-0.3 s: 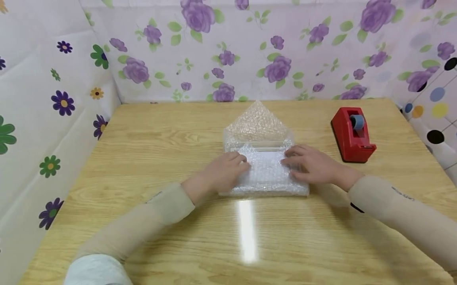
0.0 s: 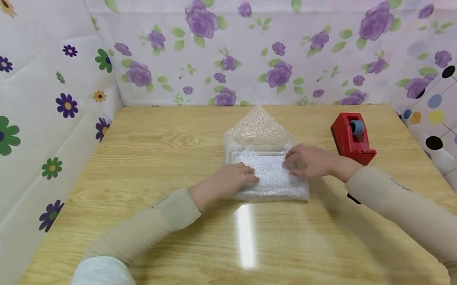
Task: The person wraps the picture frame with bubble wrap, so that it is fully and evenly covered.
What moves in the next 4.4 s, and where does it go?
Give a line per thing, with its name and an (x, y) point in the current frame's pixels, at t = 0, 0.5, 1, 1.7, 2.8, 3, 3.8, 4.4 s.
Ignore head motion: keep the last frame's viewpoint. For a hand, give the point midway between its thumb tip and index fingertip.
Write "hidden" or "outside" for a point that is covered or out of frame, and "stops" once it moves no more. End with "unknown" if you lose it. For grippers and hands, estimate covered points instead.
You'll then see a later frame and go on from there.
bubble wrap sheet with white picture frame: (264, 162) (264, 161) (263, 161) (264, 159) (265, 171) (266, 173) (264, 172) (264, 169)
left hand: (250, 183) (252, 184) (251, 186) (252, 186) (253, 185) (248, 181) (245, 184) (245, 174)
right hand: (283, 167) (266, 125) (262, 116) (262, 115) (266, 150) (267, 156) (266, 167) (266, 169)

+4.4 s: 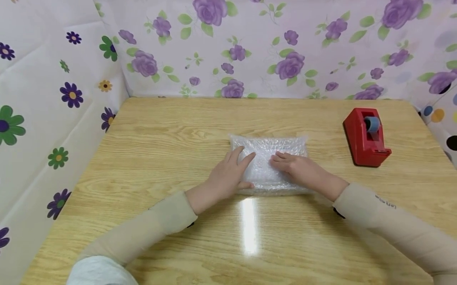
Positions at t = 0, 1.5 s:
right hand: (272, 165) (295, 145)

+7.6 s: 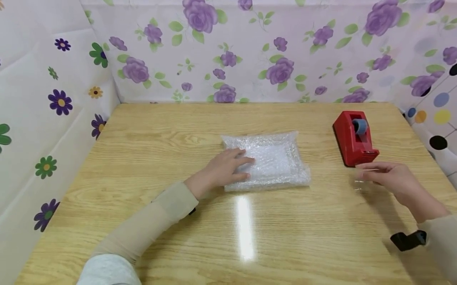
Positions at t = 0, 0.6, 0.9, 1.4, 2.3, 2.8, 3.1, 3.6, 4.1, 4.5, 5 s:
strip of clear tape: hidden (333, 179) (320, 185) (292, 182) (272, 181) (271, 180) (271, 178) (269, 176) stops

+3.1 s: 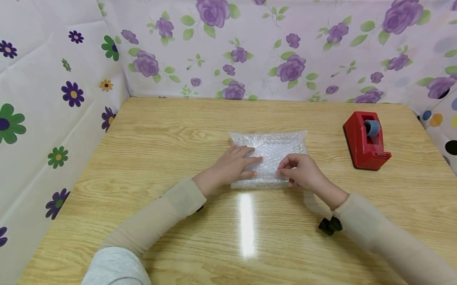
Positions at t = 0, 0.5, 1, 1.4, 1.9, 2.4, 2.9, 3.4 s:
strip of clear tape: (278, 177) (276, 175) (276, 175) (274, 174) (274, 173) (273, 174) (271, 171) (269, 168)
right hand: (275, 171) (274, 169) (273, 170) (274, 167) (270, 168) (269, 177) (266, 174) (264, 172)

